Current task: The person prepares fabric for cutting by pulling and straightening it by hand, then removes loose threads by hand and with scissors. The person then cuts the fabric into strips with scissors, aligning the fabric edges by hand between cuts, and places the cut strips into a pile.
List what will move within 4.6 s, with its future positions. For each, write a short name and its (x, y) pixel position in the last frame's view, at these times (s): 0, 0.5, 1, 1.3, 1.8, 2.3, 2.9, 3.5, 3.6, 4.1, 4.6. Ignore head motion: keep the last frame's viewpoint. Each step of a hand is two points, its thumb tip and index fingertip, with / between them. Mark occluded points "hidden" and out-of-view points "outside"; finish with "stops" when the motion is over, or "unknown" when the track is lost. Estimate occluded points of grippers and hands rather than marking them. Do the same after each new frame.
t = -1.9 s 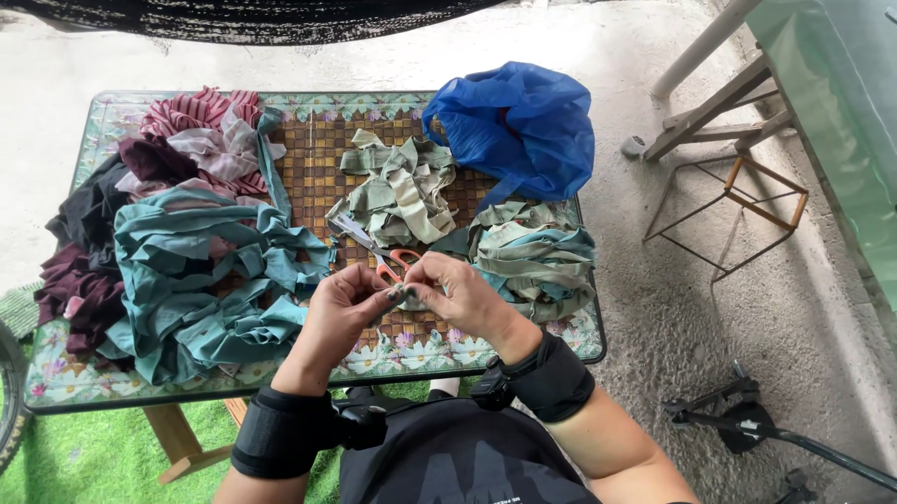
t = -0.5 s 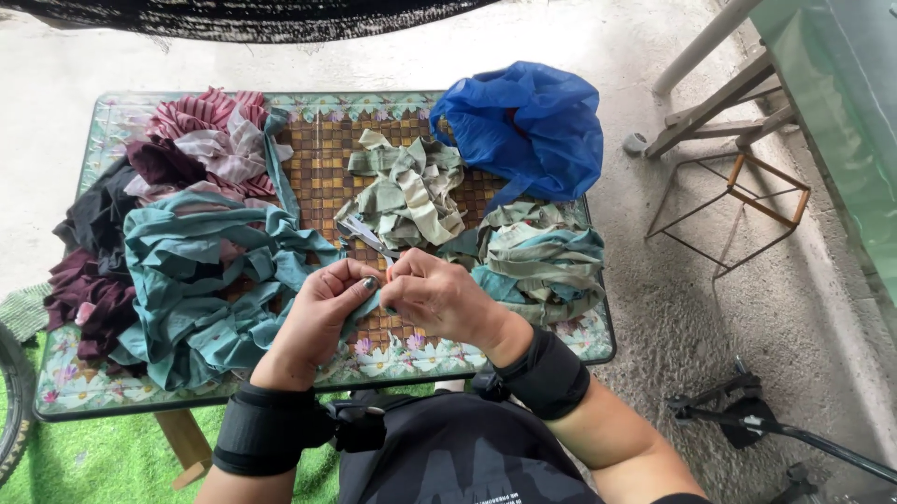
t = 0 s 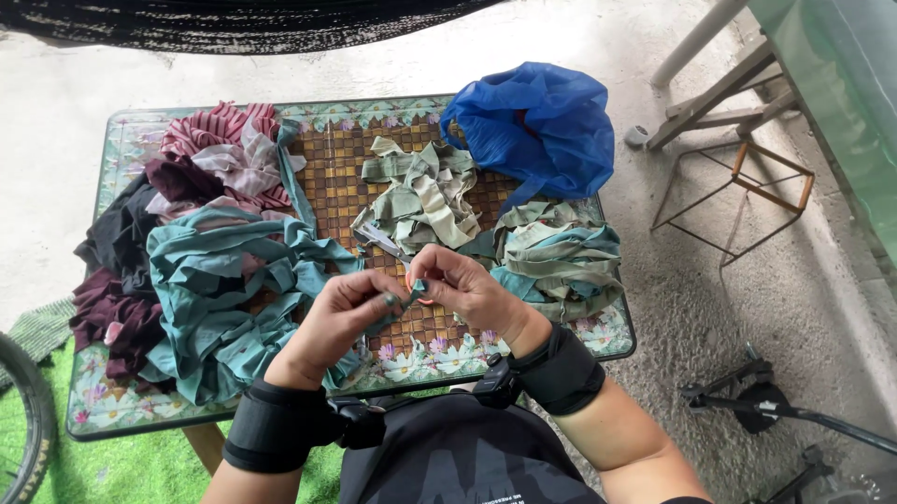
long teal fabric strip: (384, 316) (375, 311) (367, 307) (358, 305) (355, 307) (376, 308) (400, 296) (379, 294) (377, 293) (367, 291) (368, 298)
sage green fabric strip: (413, 291) (393, 283) (377, 284) (397, 280) (368, 267) (378, 276) (403, 270) (412, 268) (409, 267) (381, 264) (377, 269)
left hand: (390, 297)/(397, 295) (382, 287)/(386, 279) (373, 289)/(375, 283) (358, 274)/(359, 274) (352, 259)/(358, 269) (371, 253)/(382, 261) (398, 277)/(394, 277) (380, 269)/(378, 262) (375, 269)/(376, 263) (366, 270)/(370, 260) (374, 281)/(385, 271)
right hand: (419, 292)/(417, 287) (400, 286)/(392, 270) (383, 279)/(381, 273) (381, 294)/(375, 278) (364, 290)/(367, 274) (380, 286)/(372, 278) (408, 263)/(409, 261) (396, 277)/(395, 264) (394, 275)/(389, 263) (378, 270)/(383, 259) (385, 267)/(387, 260)

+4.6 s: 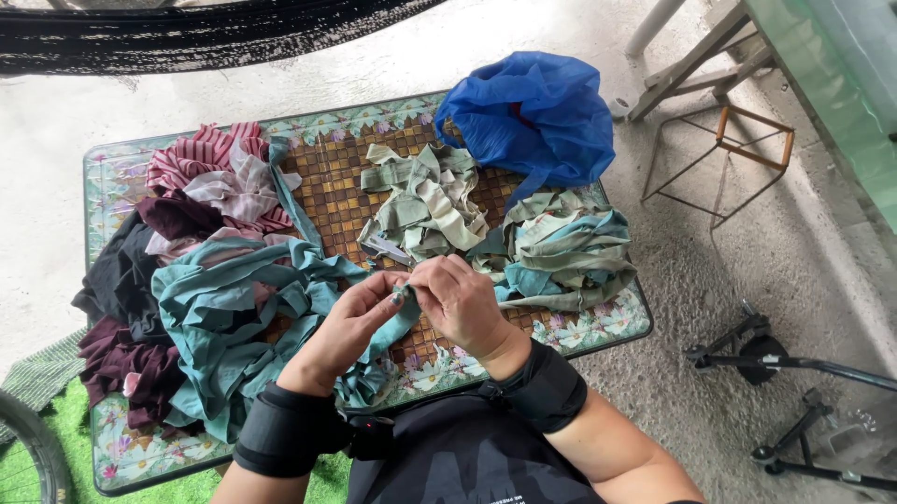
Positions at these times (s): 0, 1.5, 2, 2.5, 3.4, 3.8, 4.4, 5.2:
orange-handled scissors: (404, 256) (404, 256) (404, 256) (404, 256) (404, 256) (410, 268) (412, 277) (512, 303)
long teal fabric strip: (399, 321) (415, 323) (405, 322) (392, 323) (386, 322) (377, 327) (382, 332) (438, 293)
sage green fabric strip: (404, 290) (428, 297) (416, 292) (509, 295) (505, 298) (413, 318) (403, 301) (482, 312)
left hand: (400, 301)/(408, 288) (413, 290)/(404, 280) (409, 299)/(408, 311) (385, 283)/(379, 304) (386, 311)/(380, 323) (354, 331)/(348, 327) (359, 319)/(353, 312) (438, 292)/(437, 288)
right hand: (414, 288)/(417, 281) (455, 309)/(444, 311) (435, 292)/(431, 295) (392, 310)/(411, 314) (397, 313)/(416, 324) (423, 283)/(433, 289) (443, 307)/(451, 286) (529, 334)/(516, 321)

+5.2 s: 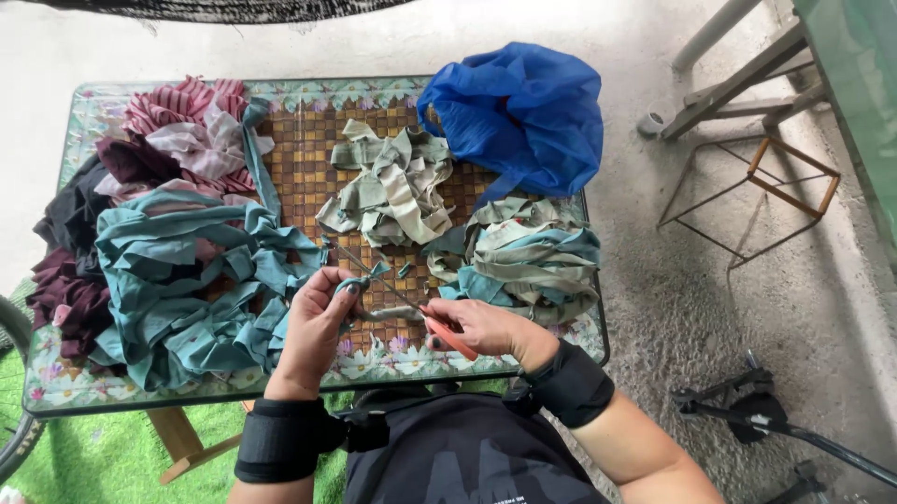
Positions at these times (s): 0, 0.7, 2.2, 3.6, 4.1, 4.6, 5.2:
orange-handled scissors: (419, 309) (432, 302) (345, 296) (382, 252) (368, 252) stops
long teal fabric strip: (353, 284) (343, 295) (291, 306) (283, 304) (277, 315) (377, 268) (369, 273)
sage green fabric strip: (395, 312) (398, 310) (374, 316) (343, 305) (425, 330) (436, 307) (502, 252)
left hand: (353, 284)/(355, 280) (344, 292)/(346, 294) (267, 254)/(273, 264) (244, 266)/(249, 272) (266, 295)/(272, 303) (275, 301)/(267, 308) (258, 291)/(272, 282)
right hand: (426, 343)/(427, 328) (426, 321)/(429, 324) (329, 323)/(333, 333) (383, 277)/(396, 264) (280, 306)/(270, 259) (486, 229)/(481, 223) (522, 196)/(522, 171)

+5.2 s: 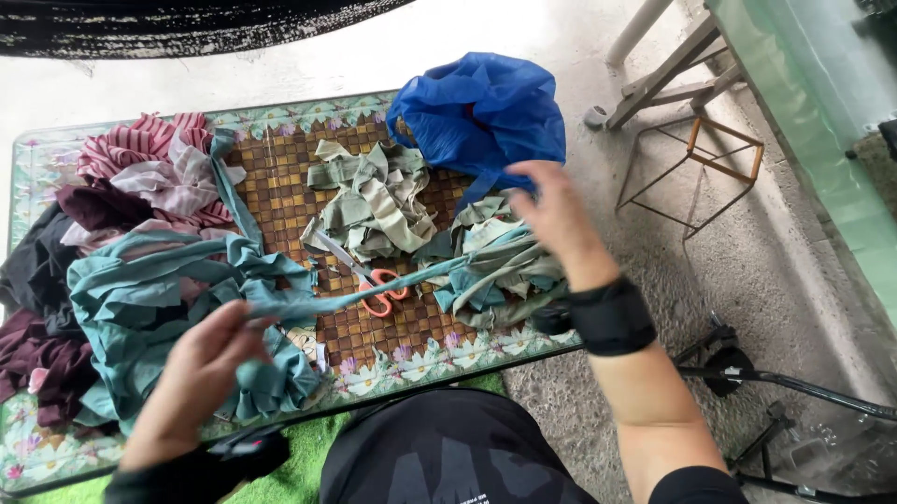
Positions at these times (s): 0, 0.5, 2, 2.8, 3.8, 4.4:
long teal fabric strip: (371, 291) (414, 245) (436, 275) (484, 246) (470, 273) (448, 278)
wide sage green fabric strip: hidden hidden hidden (335, 179) (82, 357) (111, 362)
left hand: (258, 329)/(270, 317) (290, 316)/(294, 314) (335, 221)/(337, 216) (330, 184)/(327, 184) outside (263, 261)/(265, 260)
right hand: (515, 195)/(511, 170) (550, 168)/(551, 158) (388, 327)/(397, 321) (443, 292)/(462, 304) (359, 260)/(365, 255) (366, 284)/(362, 288)

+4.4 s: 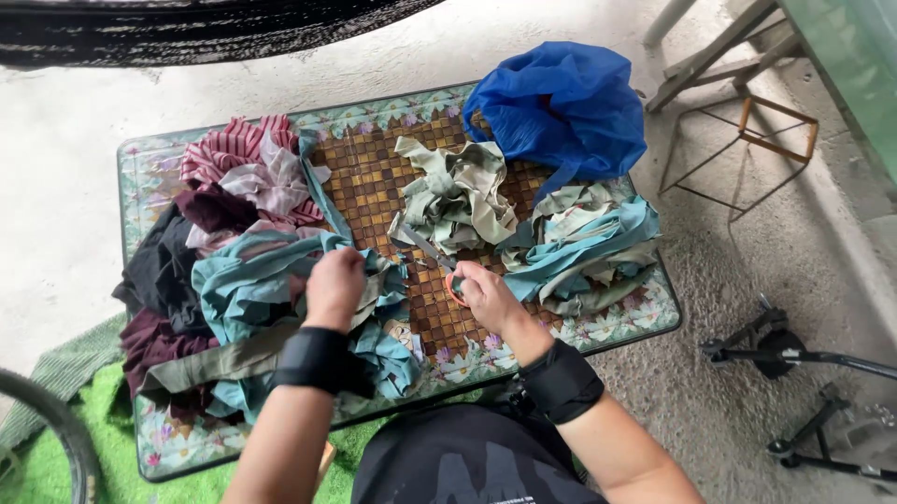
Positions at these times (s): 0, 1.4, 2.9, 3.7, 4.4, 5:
long teal fabric strip: (547, 269) (555, 254) (546, 271) (556, 274) (573, 281) (575, 282)
wide sage green fabric strip: (231, 361) (233, 362) (262, 364) (267, 365) (282, 378) (286, 379)
left hand: (357, 260)/(358, 258) (347, 255)/(354, 252) (422, 278)/(418, 260) (408, 272)/(402, 269) (423, 275)/(416, 276) (414, 270)/(423, 268)
right hand: (465, 278)/(459, 282) (460, 273)/(456, 270) (429, 264)/(430, 262) (432, 258)/(428, 260) (459, 290)/(450, 276) (460, 310)/(455, 305)

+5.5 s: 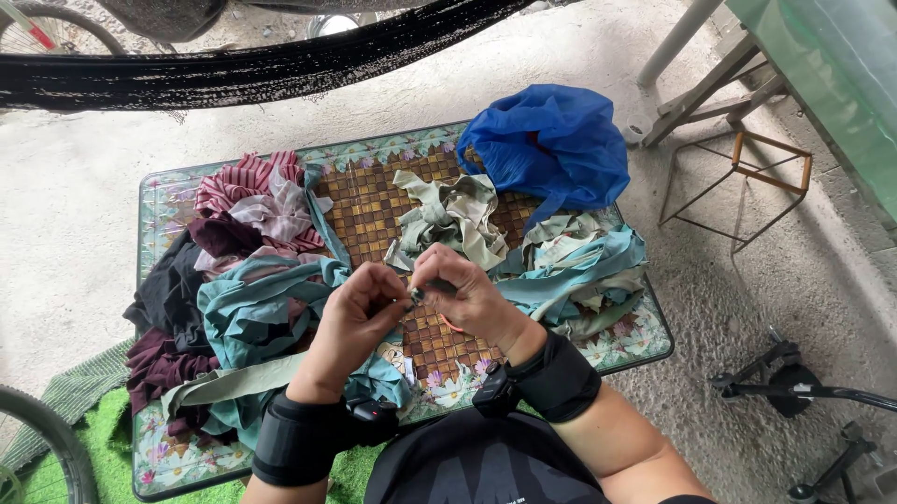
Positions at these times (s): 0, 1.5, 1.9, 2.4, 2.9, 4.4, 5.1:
long teal fabric strip: (533, 290) (524, 286) (520, 284) (513, 283) (507, 285) (510, 287) (511, 294)
left hand: (407, 305)/(402, 291) (395, 296)/(397, 286) (397, 295)/(405, 293) (378, 281)/(376, 284) (385, 287)/(375, 297) (390, 320)/(396, 310) (399, 311)/(399, 296)
right hand: (419, 300)/(416, 295) (416, 298)/(411, 286) (417, 294)/(419, 282) (412, 309)/(417, 304) (418, 304)/(417, 308) (409, 326)/(415, 319) (411, 332)/(425, 325)

